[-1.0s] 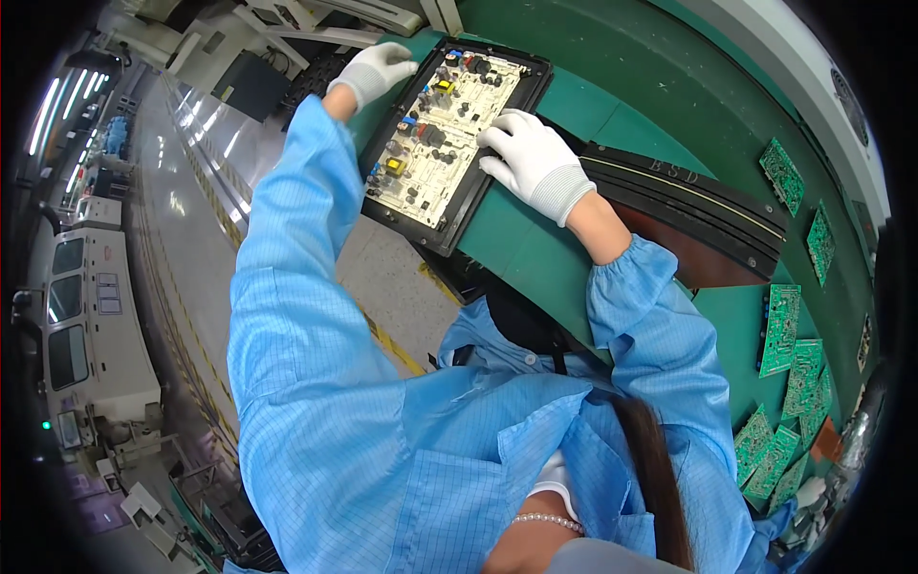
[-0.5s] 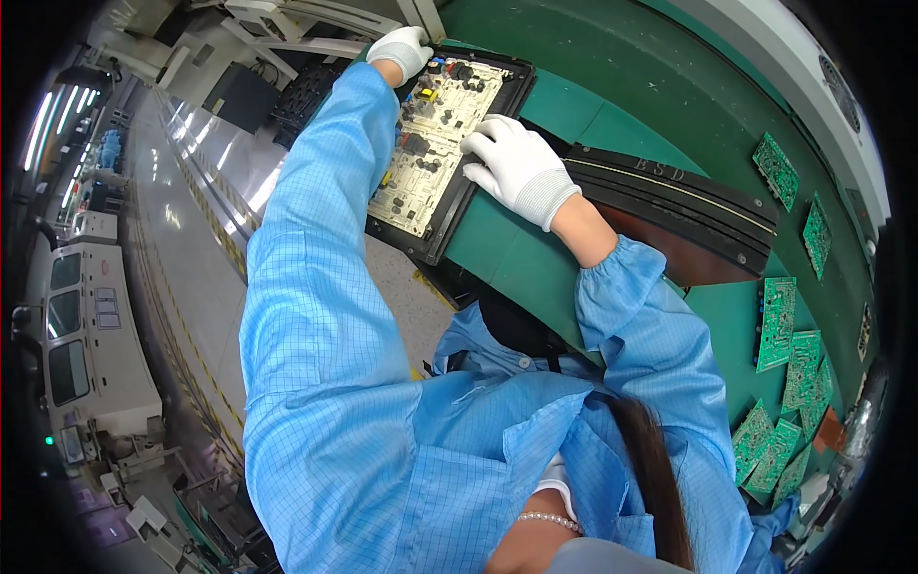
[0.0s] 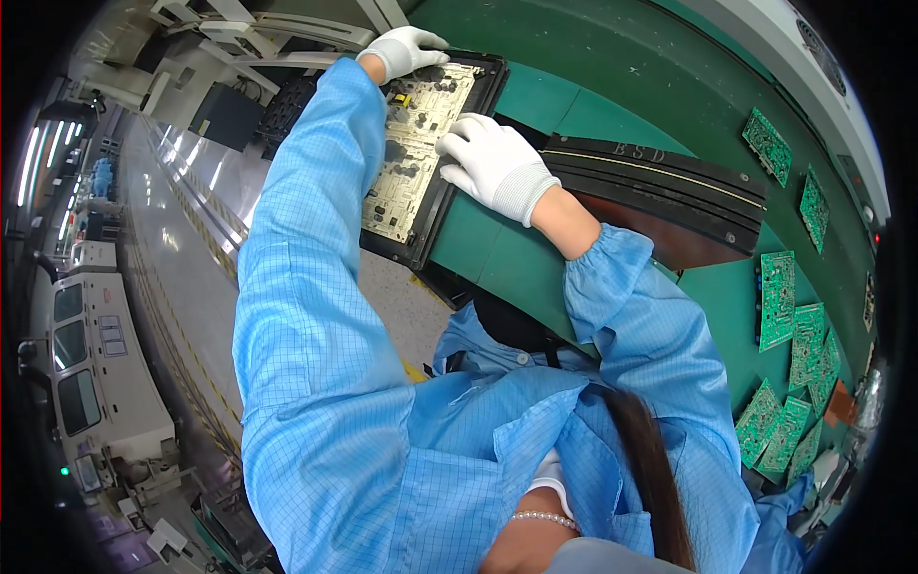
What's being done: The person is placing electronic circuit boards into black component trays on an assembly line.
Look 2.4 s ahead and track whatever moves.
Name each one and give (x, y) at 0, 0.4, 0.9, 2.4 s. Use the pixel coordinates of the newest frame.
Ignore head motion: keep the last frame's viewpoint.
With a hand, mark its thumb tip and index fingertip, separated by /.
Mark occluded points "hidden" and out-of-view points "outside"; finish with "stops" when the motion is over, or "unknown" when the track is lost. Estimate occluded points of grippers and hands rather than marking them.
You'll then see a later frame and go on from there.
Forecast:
left hand: (445, 56)/(440, 46) (479, 63)/(464, 54) (476, 70)/(468, 59) (406, 117)/(379, 104)
right hand: (449, 171)/(447, 152) (448, 172)/(449, 152) (451, 168)/(451, 148) (608, 124)/(616, 37)

